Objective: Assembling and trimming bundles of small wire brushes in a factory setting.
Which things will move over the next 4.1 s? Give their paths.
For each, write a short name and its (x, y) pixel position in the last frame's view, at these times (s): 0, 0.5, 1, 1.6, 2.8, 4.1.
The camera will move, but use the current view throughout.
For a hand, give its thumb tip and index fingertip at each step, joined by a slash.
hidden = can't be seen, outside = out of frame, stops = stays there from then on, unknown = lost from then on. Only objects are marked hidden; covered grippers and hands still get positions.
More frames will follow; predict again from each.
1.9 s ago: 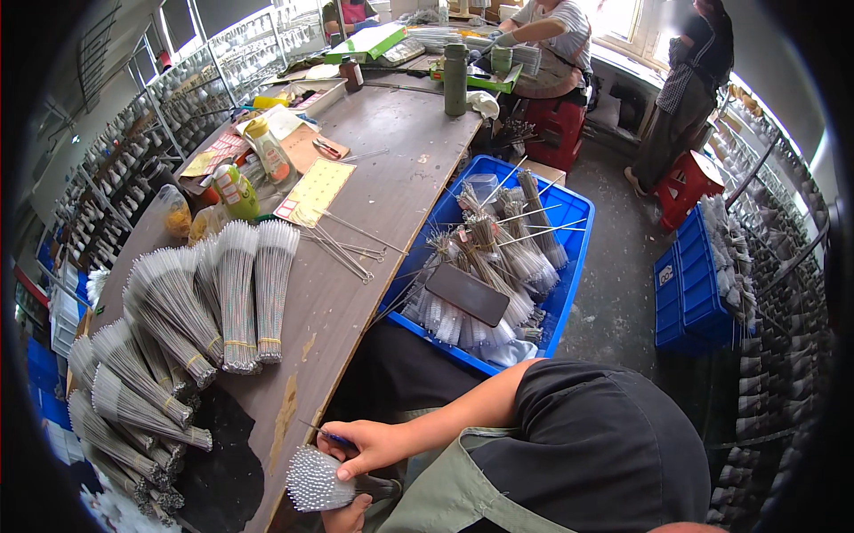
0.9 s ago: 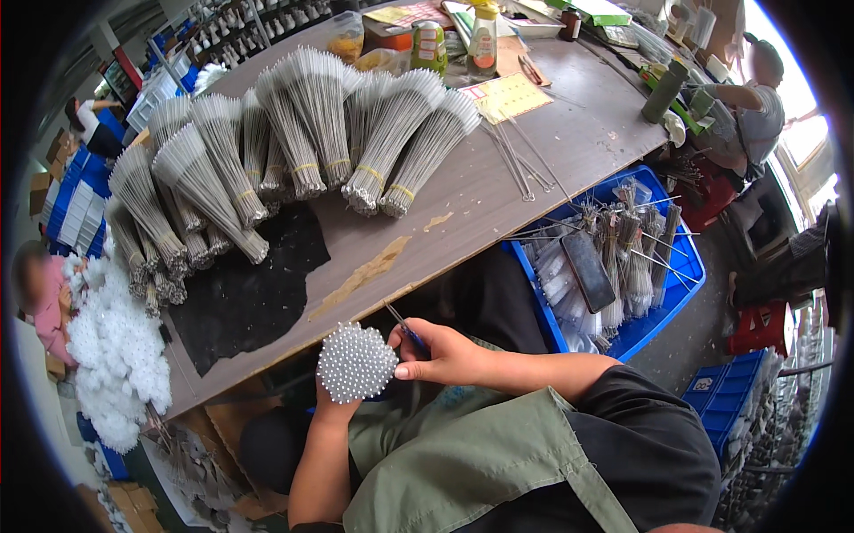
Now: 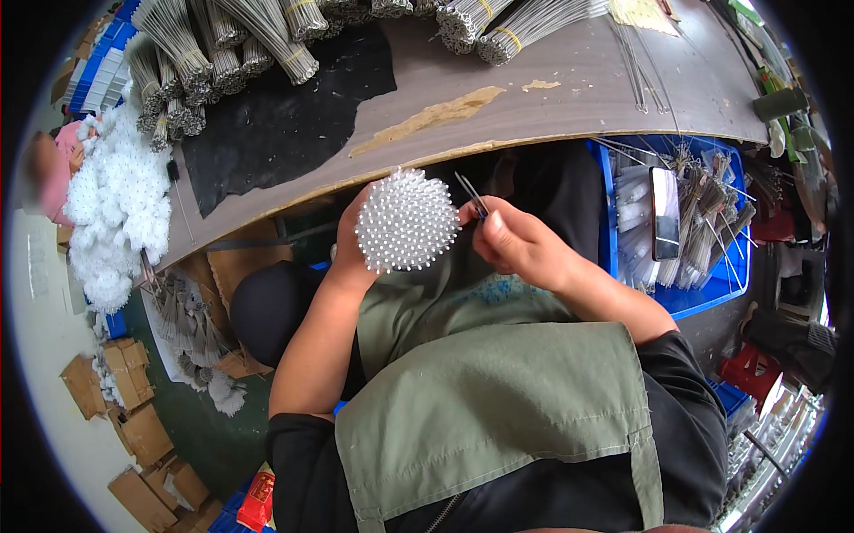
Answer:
bundle of white-tipped wire brushes: (407, 221) (410, 228) (412, 233) (411, 232) (407, 241) (415, 240)
blue-handled thread snips: (475, 203) (491, 254) (482, 269) (483, 267) (491, 267) (460, 283)
left hand: (408, 213)/(416, 189) (401, 215)/(400, 189) (409, 222)/(387, 190) (407, 220)/(387, 190) (408, 220)/(394, 197) (404, 216)/(395, 193)
right hand: (477, 227)/(463, 226) (508, 257)/(501, 297) (492, 263)/(495, 309) (487, 264)/(492, 306) (500, 273)/(506, 298) (469, 296)/(485, 297)

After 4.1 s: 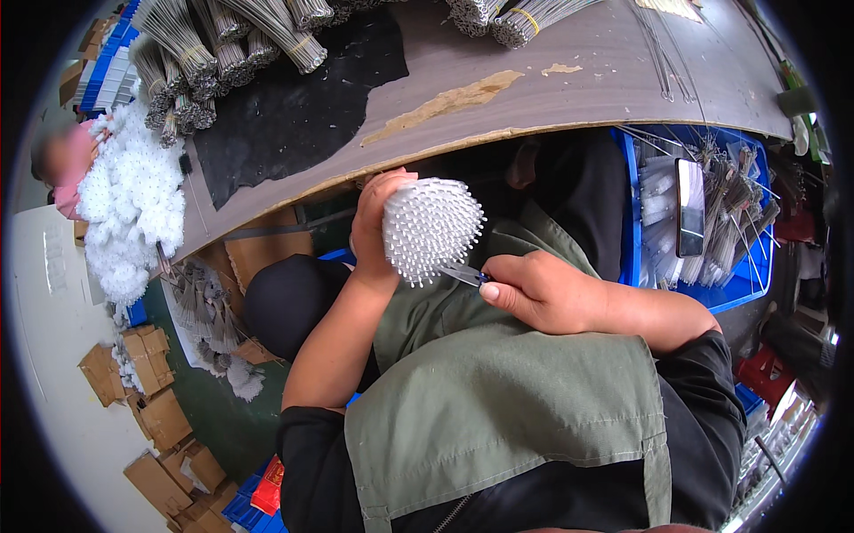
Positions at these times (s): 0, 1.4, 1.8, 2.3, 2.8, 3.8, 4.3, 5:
bundle of white-tipped wire brushes: (430, 231) (442, 230) (448, 230) (400, 183) hidden hidden (445, 124) (453, 112)
blue-handled thread snips: (475, 277) (499, 285) (492, 276) (558, 135) (568, 54) (570, 66) (606, 66) (585, 61)
left hand: (419, 205)/(409, 182) (431, 203)/(423, 188) (436, 204)/(422, 181) (432, 185)/(439, 156) unknown
right hand: (484, 292)/(501, 291) (510, 308)/(515, 297) (502, 294)/(510, 290) (555, 161)/(556, 153) (565, 58)/(575, 50) (572, 79)/(577, 68) (595, 58)/(601, 60) (592, 54)/(600, 51)

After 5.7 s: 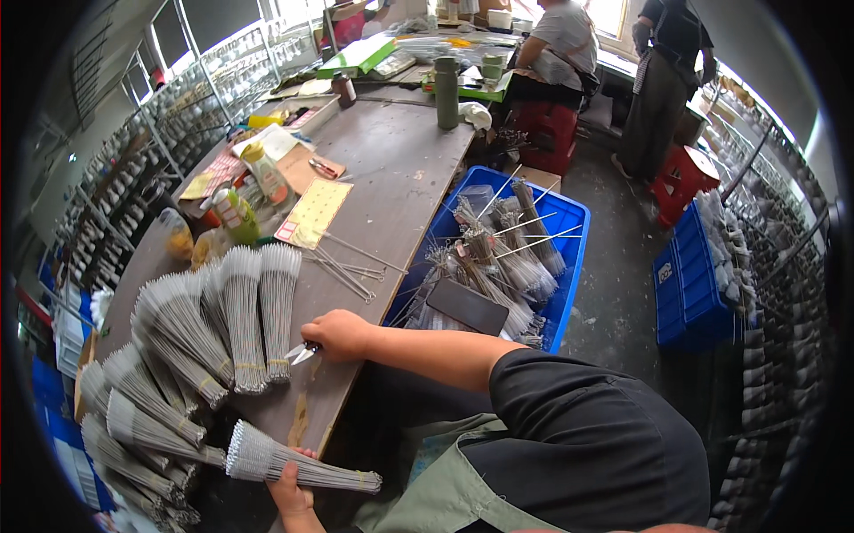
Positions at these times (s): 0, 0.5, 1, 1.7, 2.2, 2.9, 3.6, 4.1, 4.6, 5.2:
bundle of white-tipped wire brushes: (294, 465) (287, 472) (301, 489) (319, 489) (324, 498) (318, 485) (317, 496) (327, 507) (337, 502) (323, 510)
blue-handled thread snips: (307, 350) (302, 353) (292, 470) (304, 460) (306, 437) (325, 401) (332, 476) (343, 477) (355, 462) (347, 476)
left hand: (290, 465)/(288, 452) (284, 473)/(270, 447) (313, 484)/(289, 466) (353, 495)/(314, 464) (368, 504)/(339, 482) (356, 494)/(322, 472) (366, 499)/(327, 473) (349, 486)/(330, 478) (351, 491)/(340, 480) (338, 500)/(323, 491)
right hand: (316, 352)/(313, 343) (309, 356)/(306, 346) (307, 513)/(268, 457) (323, 508)/(283, 456) (284, 414)/(259, 443) (302, 403)/(291, 418) (345, 514)/(293, 466) (354, 508)/(307, 469) (358, 463)/(369, 472) (354, 484)/(360, 479)

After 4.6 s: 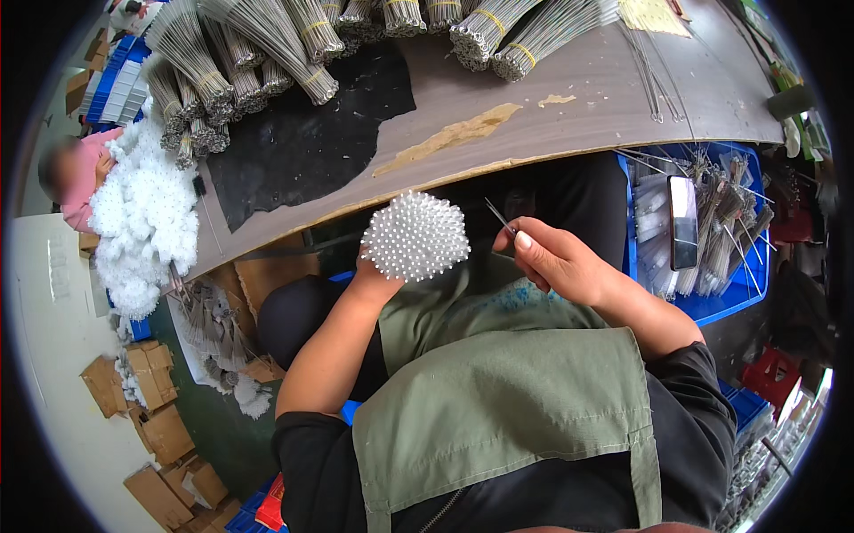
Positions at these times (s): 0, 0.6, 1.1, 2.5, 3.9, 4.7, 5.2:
bundle of white-tipped wire brushes: (415, 237) (380, 228) (402, 227) (382, 226) (431, 242) (441, 250) (442, 251)
blue-handled thread snips: (507, 227) (465, 226) (464, 228) (479, 235) (496, 255) (484, 252) (485, 255)
left hand: (440, 241)/(448, 220) (404, 232)/(402, 210) (422, 201)/(418, 180) (406, 237)/(403, 216) (443, 241)/(441, 232) (435, 254)/(431, 221) (433, 251)/(430, 222)
right hand: (518, 233)/(499, 248) (469, 243)/(467, 240) (466, 239)/(462, 251) (481, 248)/(476, 253) (505, 272)/(497, 279) (503, 267)/(518, 260) (505, 273)/(509, 255)

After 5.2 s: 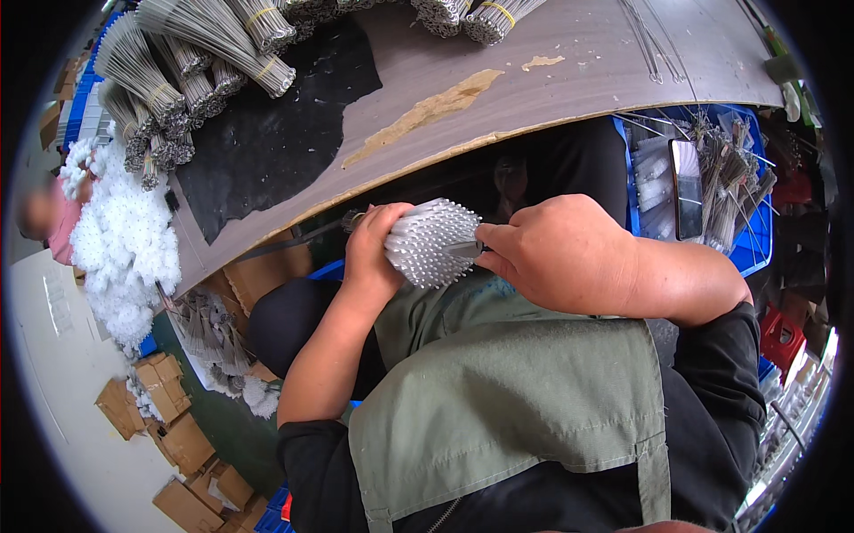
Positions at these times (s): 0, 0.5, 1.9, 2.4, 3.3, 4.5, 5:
bundle of white-tipped wire brushes: (428, 241) (429, 247) (419, 246) (431, 237) (417, 236) (405, 241) (402, 241)
blue-handled thread snips: (474, 247) (487, 243) (494, 265) (486, 259) (463, 279) (458, 268) (459, 265)
left hand: (419, 242)/(412, 211) (418, 239)/(417, 213) (412, 239)/(415, 215) (418, 238)/(410, 208) (415, 226)/(418, 204) (384, 216)/(394, 194) (382, 215)/(391, 195)
right hand: (497, 264)/(500, 243) (504, 259)/(528, 253) (513, 273)/(512, 265) (503, 267)/(496, 268) (481, 288)/(479, 287) (477, 281)/(473, 272) (476, 280)/(471, 268)

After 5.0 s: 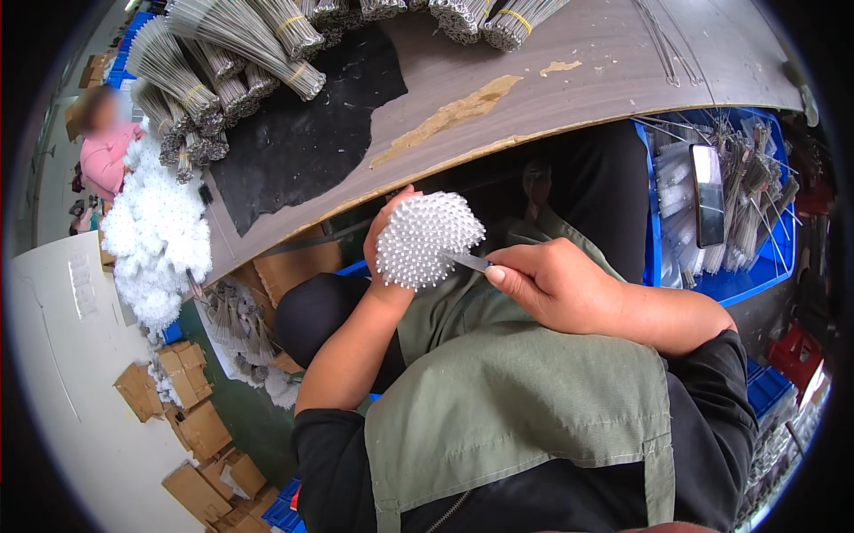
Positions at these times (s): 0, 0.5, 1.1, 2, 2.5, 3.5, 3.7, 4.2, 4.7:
bundle of white-tipped wire brushes: (427, 240) (424, 245) (444, 246) (451, 243) (454, 237) (429, 221) (410, 205) (407, 163) (416, 150)
blue-handled thread snips: (476, 263) (487, 258) (509, 241) (509, 238) (512, 233) (488, 193) (482, 184) (542, 121) (508, 66)
left hand: (408, 215)/(417, 196) (412, 210)/(420, 203) (426, 219)/(432, 208) (441, 229)/(434, 207) (444, 226)/(439, 204) (422, 223)/(416, 198) (433, 231)/(423, 192) (416, 164)/(403, 130) (427, 146)/(426, 141)
right hand: (491, 277)/(489, 266) (505, 276)/(504, 269) (531, 258)/(530, 246) (528, 253)/(542, 250) (526, 247)/(548, 246) (489, 217)/(490, 206) (493, 195)/(474, 198) (512, 125)/(516, 154) (488, 67)/(490, 73)

